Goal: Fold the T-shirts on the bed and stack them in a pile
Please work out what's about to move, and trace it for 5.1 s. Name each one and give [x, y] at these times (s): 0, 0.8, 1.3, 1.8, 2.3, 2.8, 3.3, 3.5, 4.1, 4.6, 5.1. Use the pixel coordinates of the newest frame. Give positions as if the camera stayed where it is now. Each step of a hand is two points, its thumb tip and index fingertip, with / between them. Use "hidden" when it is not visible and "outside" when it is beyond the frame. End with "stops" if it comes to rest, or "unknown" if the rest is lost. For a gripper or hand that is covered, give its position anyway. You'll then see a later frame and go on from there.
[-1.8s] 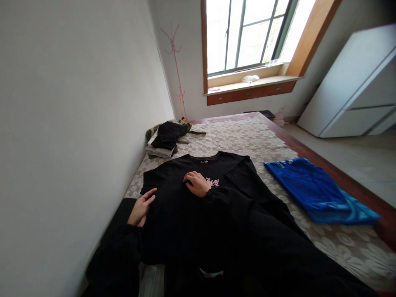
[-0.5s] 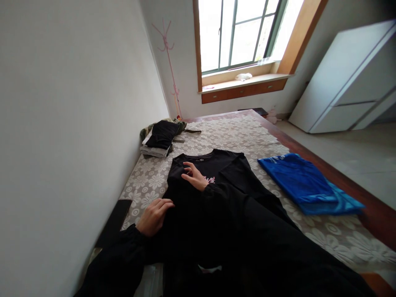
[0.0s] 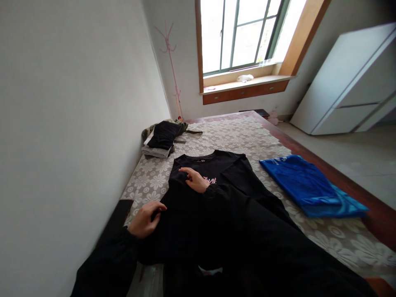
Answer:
black T-shirt with pink and white logo: [204, 205] [203, 202] [195, 203] [201, 205] [203, 205] [200, 205] [199, 204] [199, 203] stops
left hand: [159, 212]/[166, 210] [173, 188]/[167, 191] [155, 208]/[158, 205] [158, 213]/[162, 210] [166, 209]/[168, 205] [153, 202]/[159, 199] [147, 200]/[149, 199] [147, 201]/[148, 199] [146, 197]/[149, 195] [146, 196]/[147, 194] [146, 200]/[151, 198]
right hand: [189, 181]/[180, 170] [200, 172]/[193, 166] [190, 181]/[185, 166] [192, 177]/[188, 168] [186, 164]/[189, 164] [184, 165]/[182, 157] [171, 160]/[168, 159] stops

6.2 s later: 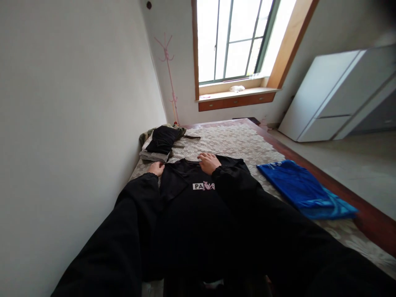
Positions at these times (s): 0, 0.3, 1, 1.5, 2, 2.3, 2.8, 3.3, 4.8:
left hand: [165, 167]/[165, 166] [168, 165]/[165, 165] [165, 165]/[164, 164] [167, 171]/[168, 169] [154, 207]/[159, 203] [151, 209]/[154, 201] [148, 207]/[151, 203] [149, 209]/[154, 206] [176, 186]/[176, 178]
right hand: [201, 164]/[198, 158] [238, 155]/[240, 152] [243, 159]/[242, 160] [243, 159]/[243, 159] [241, 160]/[242, 158] [200, 182]/[197, 177] [167, 205]/[163, 204] [180, 194]/[171, 188] [184, 186]/[175, 177]

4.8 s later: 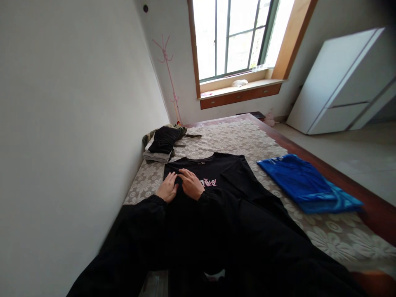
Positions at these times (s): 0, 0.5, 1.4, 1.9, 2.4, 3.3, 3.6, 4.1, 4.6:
black T-shirt with pink and white logo: [204, 207] [206, 206] [202, 201] [201, 200] [201, 199] [206, 205] stops
left hand: [177, 184]/[178, 176] [183, 181]/[180, 172] [219, 176]/[219, 167] [221, 178]/[225, 172] [220, 177]/[224, 172] [167, 164]/[166, 165] [167, 163]/[165, 164] [169, 163]/[167, 163] [169, 164]/[169, 164]
right hand: [184, 184]/[176, 175] [185, 181]/[180, 171] [243, 183]/[244, 185] [241, 182]/[240, 178] [240, 179]/[239, 172] [242, 156]/[242, 156] [245, 156]/[245, 157] [242, 157]/[242, 155] [195, 157]/[195, 154]

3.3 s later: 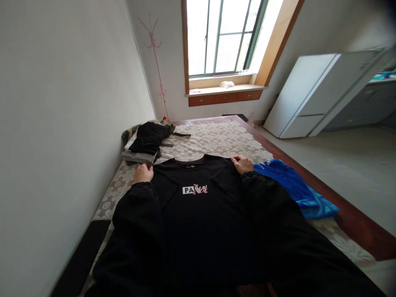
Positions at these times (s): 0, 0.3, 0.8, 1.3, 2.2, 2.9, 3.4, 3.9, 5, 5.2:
left hand: [151, 168]/[149, 169] [150, 166]/[149, 167] [154, 166]/[151, 166] [153, 166]/[154, 167] [164, 170]/[158, 167] [174, 169]/[171, 162] [204, 188]/[204, 180] [225, 196]/[225, 184] [225, 166]/[224, 162] [220, 162]/[222, 160]
right hand: [232, 160]/[232, 160] [235, 160]/[235, 160] [232, 161]/[231, 159] [184, 159]/[184, 156] [194, 155]/[193, 153] [237, 158]/[230, 153] [232, 198]/[231, 186] [272, 166]/[257, 167] [263, 185]/[258, 180] [263, 210]/[257, 198]

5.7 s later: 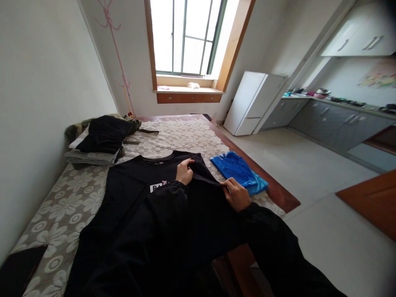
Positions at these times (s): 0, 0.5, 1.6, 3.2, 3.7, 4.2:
black T-shirt with pink and white logo: [165, 213] [164, 212] [164, 211] [172, 208] [167, 210] [166, 211]
right hand: [223, 187]/[219, 186] [225, 188]/[222, 189] [198, 162]/[197, 155] [221, 175]/[212, 156] [209, 172]/[203, 161] [205, 180]/[198, 166]

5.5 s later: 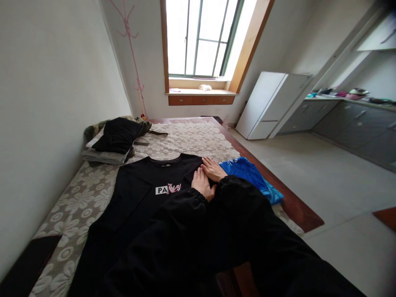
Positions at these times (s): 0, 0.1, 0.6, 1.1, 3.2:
left hand: [216, 184]/[206, 168] [219, 188]/[206, 170] [221, 190]/[213, 173] [226, 203]/[224, 182] unknown
right hand: [201, 167]/[199, 160] [202, 166]/[199, 160] [229, 200]/[223, 192] [233, 196]/[225, 194] [250, 263]/[250, 253]

